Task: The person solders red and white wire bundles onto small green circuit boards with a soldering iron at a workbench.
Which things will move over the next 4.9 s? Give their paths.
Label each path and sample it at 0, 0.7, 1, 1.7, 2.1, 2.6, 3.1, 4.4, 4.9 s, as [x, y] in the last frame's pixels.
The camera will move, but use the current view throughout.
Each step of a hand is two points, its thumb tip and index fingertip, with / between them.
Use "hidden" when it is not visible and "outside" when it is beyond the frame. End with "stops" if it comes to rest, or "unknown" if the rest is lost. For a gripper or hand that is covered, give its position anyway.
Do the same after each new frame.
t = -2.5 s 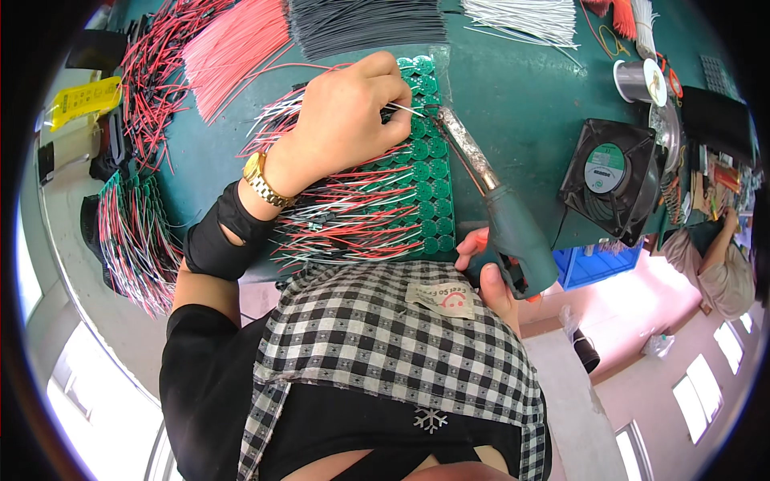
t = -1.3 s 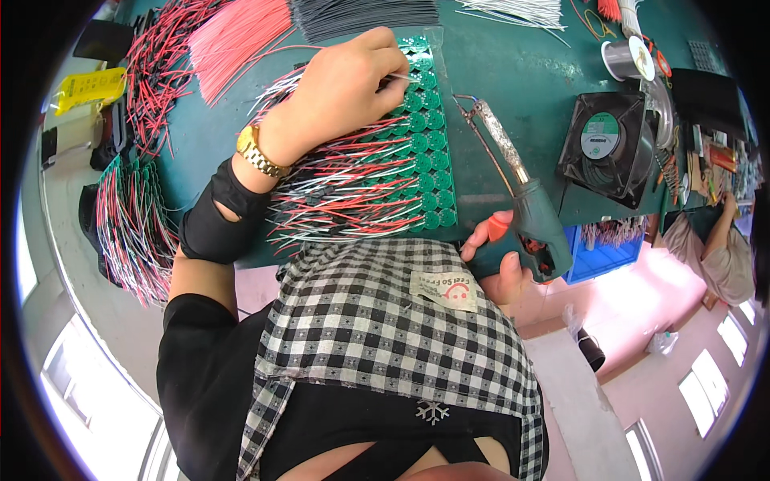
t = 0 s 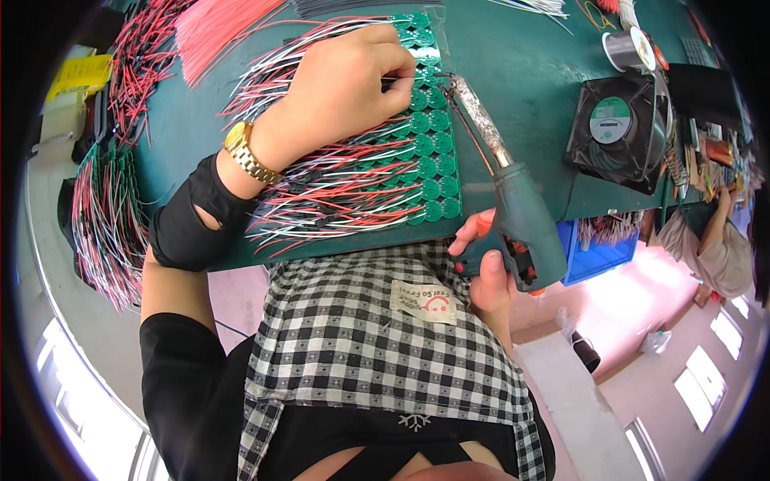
green soldering gun: [517, 192] [522, 179] [525, 177] [533, 196] [520, 193] [535, 184] [539, 149] [490, 103] [495, 104]
red and black connector wire: hidden hidden hidden hidden hidden [147, 80] [87, 101] [324, 27] [323, 30]
left hand: [399, 75]/[400, 71] [405, 67]/[404, 64] [408, 64]/[406, 61] [183, 42]/[186, 36] [135, 70]/[137, 62] [147, 83]/[145, 74] [69, 96]/[72, 92] [337, 24]/[331, 21] [336, 22]/[328, 20]
right hand: [484, 255]/[482, 212] [494, 243]/[487, 204] [493, 242]/[489, 200] [495, 248]/[498, 208] [490, 263]/[487, 203] [518, 263]/[498, 191] [529, 229]/[498, 165] [471, 180]/[462, 151] [472, 185]/[463, 143]

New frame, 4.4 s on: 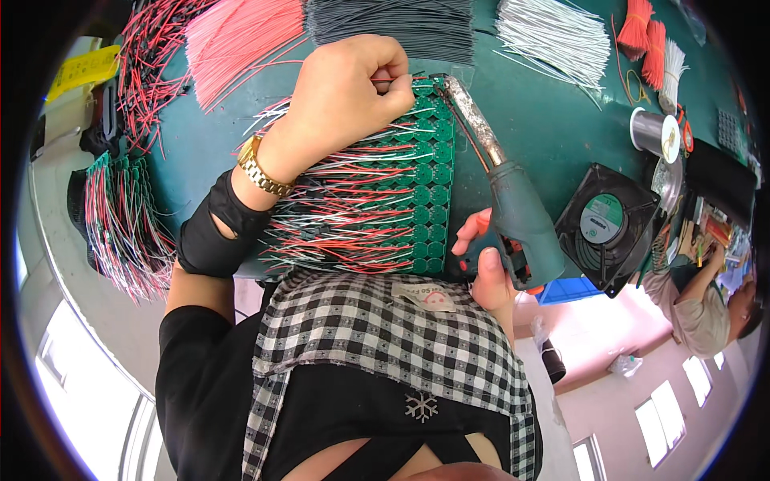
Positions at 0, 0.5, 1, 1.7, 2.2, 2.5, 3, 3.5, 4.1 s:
green soldering gun: [513, 189] [514, 196] [521, 206] [507, 194] [501, 192] [539, 211] [528, 204] [518, 218] [515, 207]
left hand: [400, 77]/[395, 75] [399, 75]/[392, 71] [402, 80]/[395, 76] [397, 84]/[392, 80] [399, 81]/[388, 80] [402, 74]/[394, 75] [400, 85]/[396, 81] outside unknown
right hand: [479, 249]/[478, 223] [477, 259]/[481, 217] [484, 268]/[488, 214] [468, 255]/[473, 225] [463, 255]/[468, 222] [482, 269]/[497, 215] [494, 263]/[498, 209] [484, 268]/[492, 218] [485, 263]/[491, 214]

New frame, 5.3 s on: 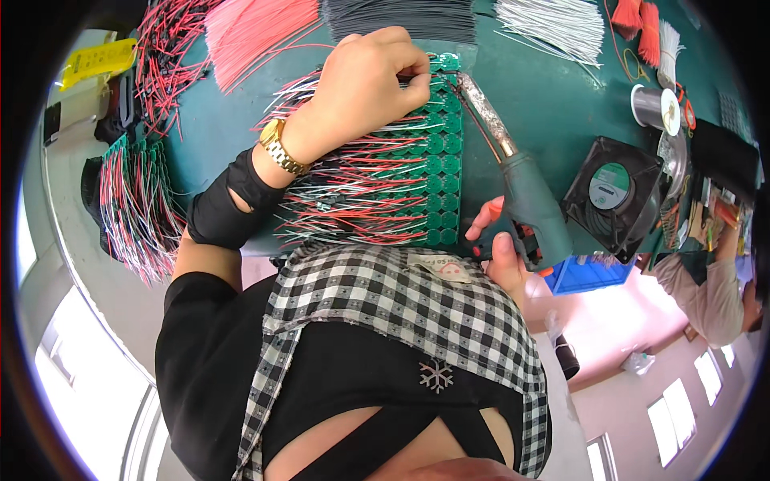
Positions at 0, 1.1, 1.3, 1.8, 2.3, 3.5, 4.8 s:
green soldering gun: [523, 180] [517, 175] [516, 174] [539, 184] [524, 186] [534, 184] [542, 178]
right hand: [494, 231]/[492, 206] [487, 232]/[491, 198] [486, 232]/[490, 198] [506, 241]/[509, 192] [490, 243]/[492, 205] [504, 243]/[506, 193] [509, 229]/[511, 187]

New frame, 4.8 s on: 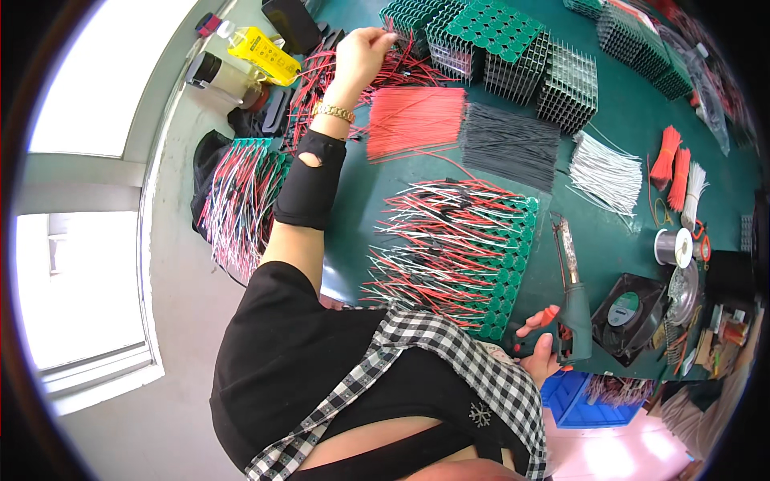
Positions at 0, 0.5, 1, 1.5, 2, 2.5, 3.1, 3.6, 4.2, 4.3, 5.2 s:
green soldering gun: [576, 301] [577, 304] [568, 315] [550, 315] [551, 313] [551, 313] [560, 319] [553, 313] [550, 315] [559, 323] [573, 331]
red and black connector wire: [401, 46] [368, 32] [429, 176] [430, 189] [428, 188] [428, 186] [427, 187] [430, 187] [432, 189] [430, 187] [423, 170]
left hand: [395, 38]/[386, 38] [346, 1]/[347, 2] [503, 226]/[504, 220] [504, 221]/[504, 218] [506, 220]/[505, 217] [507, 220]/[508, 217] [506, 221]/[507, 217] [506, 223]/[506, 220] [507, 221]/[504, 221] [508, 220]/[505, 219] [493, 202]/[491, 196]
right hand: [544, 336]/[553, 306] [543, 340]/[553, 312] [532, 347]/[543, 319] [519, 349]/[520, 333] [519, 348]/[521, 331] [518, 349]/[521, 332] [527, 356]/[537, 322] [523, 352]/[525, 330] [515, 348]/[522, 330] [520, 352]/[531, 330] [545, 355]/[549, 330]

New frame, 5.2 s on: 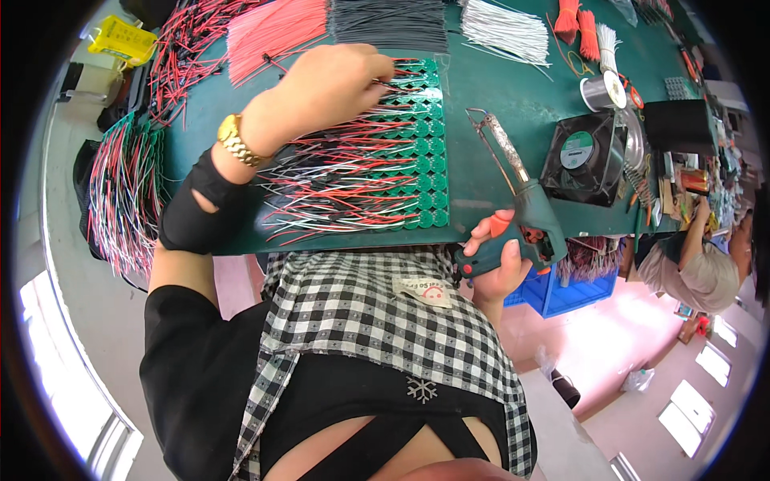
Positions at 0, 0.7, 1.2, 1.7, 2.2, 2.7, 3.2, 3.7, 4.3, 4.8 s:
green soldering gun: [533, 202] [543, 211] [534, 207] [528, 205] [520, 194] [507, 161] [498, 154] [504, 159] [511, 159] [528, 160]
green circuit board panel with wires: [419, 96] [419, 96] [415, 88] [429, 80] stops
red and black connector wire: [286, 72] [313, 81] [334, 90] [334, 90] [322, 78] [314, 69] [313, 72] stops
left hand: [382, 84]/[378, 79] [457, 112]/[467, 87] [435, 134]/[434, 121] outside [397, 71]/[393, 64] [401, 83]/[398, 78] [402, 87]/[398, 81] stops
right hand: [512, 240]/[504, 212] [517, 249]/[512, 211] [507, 246]/[499, 210] [500, 248]/[495, 208] [495, 240]/[490, 203] [484, 214]/[476, 181] [477, 205]/[472, 195] [486, 211]/[478, 198] [497, 211]/[487, 182] [518, 211]/[502, 180]

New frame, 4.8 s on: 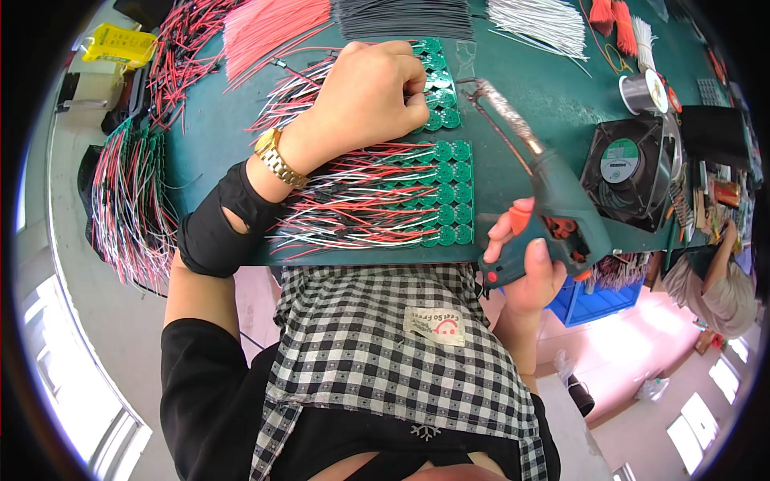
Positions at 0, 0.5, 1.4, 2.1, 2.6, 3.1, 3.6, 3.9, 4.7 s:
green soldering gun: [555, 178] [557, 188] [537, 185] [562, 182] [571, 197] [561, 190] [559, 186] stops
green circuit board panel with wires: [434, 87] [434, 87] [434, 87] [434, 87] [434, 87] [425, 72] stops
red and black connector wire: [310, 82] [313, 84] [312, 89] [309, 79] [312, 77] [329, 85] [348, 94] [350, 95] [267, 57]
left hand: [412, 92]/[408, 87] [415, 93]/[412, 88] [420, 97]/[421, 92] [418, 87]/[416, 80] [422, 85]/[420, 82] [401, 49]/[394, 27] [349, 52]/[367, 40] [342, 63]/[368, 60] [272, 4]/outside
right hand: [540, 240]/[524, 199] [563, 267]/[516, 212] [531, 257]/[505, 217] [550, 259]/[515, 206] [564, 270]/[529, 212] [550, 259]/[520, 203] [548, 260]/[519, 199] [551, 256]/[518, 197] [555, 259]/[515, 195]

